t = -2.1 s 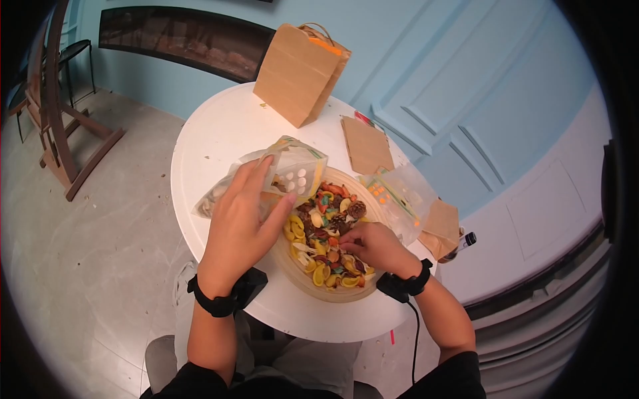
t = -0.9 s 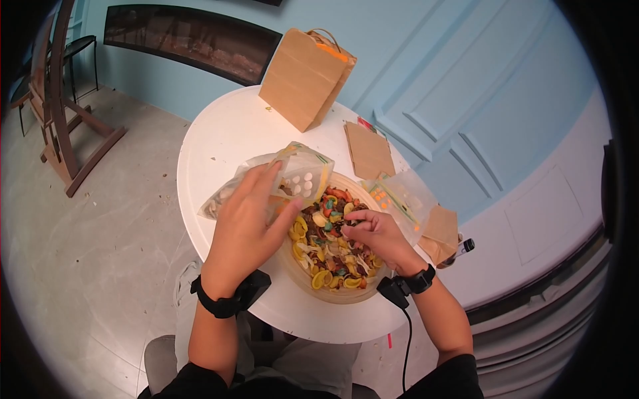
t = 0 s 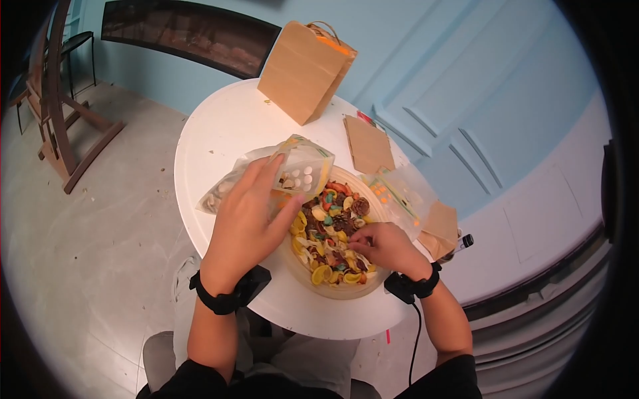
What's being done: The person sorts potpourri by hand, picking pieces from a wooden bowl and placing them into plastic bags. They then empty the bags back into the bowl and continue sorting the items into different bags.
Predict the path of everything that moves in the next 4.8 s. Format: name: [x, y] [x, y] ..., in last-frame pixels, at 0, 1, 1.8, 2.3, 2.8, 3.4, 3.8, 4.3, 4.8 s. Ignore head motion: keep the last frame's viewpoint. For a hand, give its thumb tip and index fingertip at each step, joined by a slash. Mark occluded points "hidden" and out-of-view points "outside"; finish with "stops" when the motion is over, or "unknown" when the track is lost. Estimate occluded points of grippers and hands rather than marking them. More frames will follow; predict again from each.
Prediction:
small beige potpourri piece: hidden hidden hidden hidden hidden [359, 224] [365, 226] [332, 175] hidden
right hand: [351, 248]/[356, 246] [354, 194]/[344, 187] [356, 255]/[363, 248] [354, 252]/[356, 240] [338, 255]/[348, 244] [355, 234]/[351, 220] [357, 232]/[358, 219] [346, 180]/[335, 171] [346, 250]/[343, 238]

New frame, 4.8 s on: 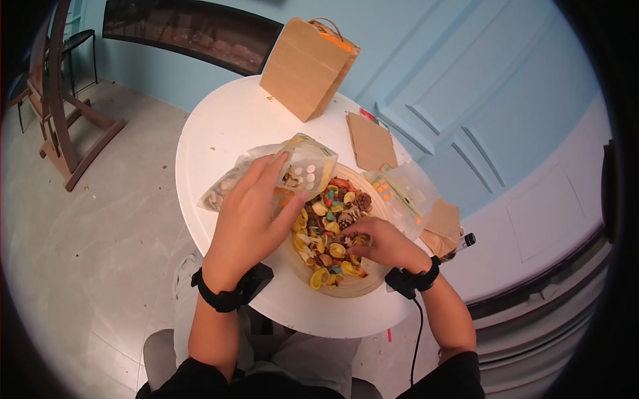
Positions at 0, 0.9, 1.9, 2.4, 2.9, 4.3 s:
right hand: [349, 248]/[345, 235] [343, 241]/[347, 237] [361, 194]/[356, 192] [321, 272]/[316, 262] [364, 231]/[365, 225] [376, 233]/[379, 218]

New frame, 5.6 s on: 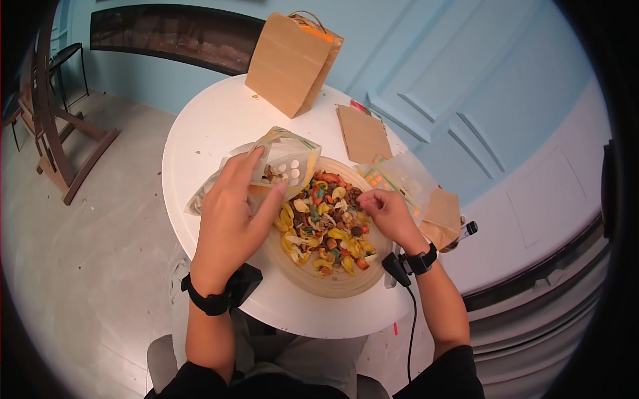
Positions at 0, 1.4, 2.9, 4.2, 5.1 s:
zip bag of beige potpourri pieces: [266, 168] [244, 154] [277, 111] [275, 100] [275, 100]
clear zip bag with green seal: [403, 183] [403, 183] [403, 183] [407, 185] [356, 60]
left hand: [280, 189]/[260, 153] [256, 180]/[234, 140] [345, 106]/[338, 90] [393, 195]/[392, 183] [290, 82]/[269, 86]
right hand: [361, 205]/[359, 201] [388, 178]/[376, 178] [390, 204]/[382, 205] [376, 207]/[369, 209] [378, 204]/[370, 205]

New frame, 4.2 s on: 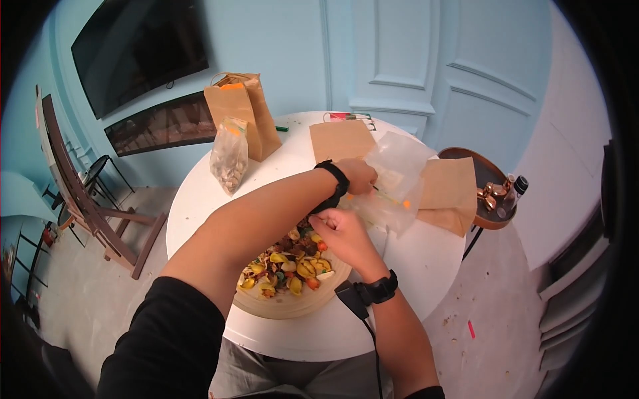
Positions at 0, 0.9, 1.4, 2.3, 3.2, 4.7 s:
clear zip bag with green seal: [394, 175] [172, 129] [167, 237] [190, 227] [186, 221] [195, 227]
left hand: [371, 194]/[372, 181] [136, 177]/[140, 180] [166, 280]/[164, 281] [215, 245]/[209, 250] [197, 257]/[201, 247] [195, 252]/[173, 230]
right hand: [313, 220]/[313, 224] [315, 217]/[316, 219] [314, 217]/[316, 220] [321, 216]/[321, 221] [317, 219]/[318, 223] [303, 252]/[304, 235]

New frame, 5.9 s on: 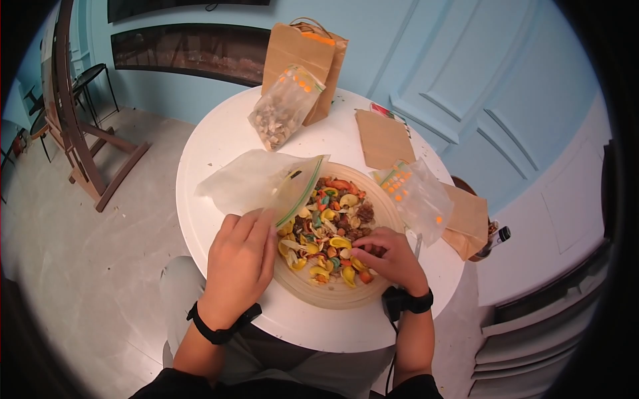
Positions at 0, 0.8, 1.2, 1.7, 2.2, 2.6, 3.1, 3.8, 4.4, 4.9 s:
yellow dried petal: [339, 242] [350, 238] [346, 239] [343, 243] [342, 246] [349, 238] [355, 236] [354, 240] [365, 237] [369, 234]
left hand: [276, 239]/[270, 212] [271, 241]/[272, 213] [277, 249]/[280, 220] [276, 248]/[282, 219] unknown
right hand: [354, 255]/[356, 246] [362, 244]/[364, 242] [359, 248]/[361, 242] [354, 253]/[354, 238] [357, 248]/[355, 242] [363, 240]/[363, 235] [367, 235]/[366, 230] [359, 242]/[363, 236] [364, 238]/[367, 231] [372, 229]/[374, 228]

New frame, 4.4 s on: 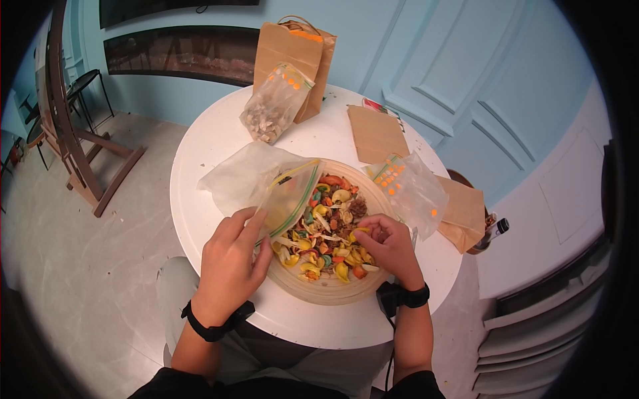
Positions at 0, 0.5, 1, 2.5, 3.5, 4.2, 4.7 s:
clear zip bag with green seal: [260, 184] [253, 183] [240, 189] [247, 195] [179, 170] [243, 209] [219, 199]
yellow dried petal: hidden hidden hidden [352, 251] [352, 258] [348, 234] hidden
left hand: [264, 241]/[264, 212] [260, 241]/[257, 210] [262, 252]/[260, 222] [279, 256]/[279, 229] [202, 227]/[188, 194] [291, 271]/[290, 235] [262, 252]/[254, 216]
right hand: [357, 234]/[359, 227] [364, 225]/[366, 223] [356, 240]/[357, 234] [350, 260]/[353, 245] [353, 265]/[355, 247] [350, 249]/[355, 229] [347, 250]/[346, 235]

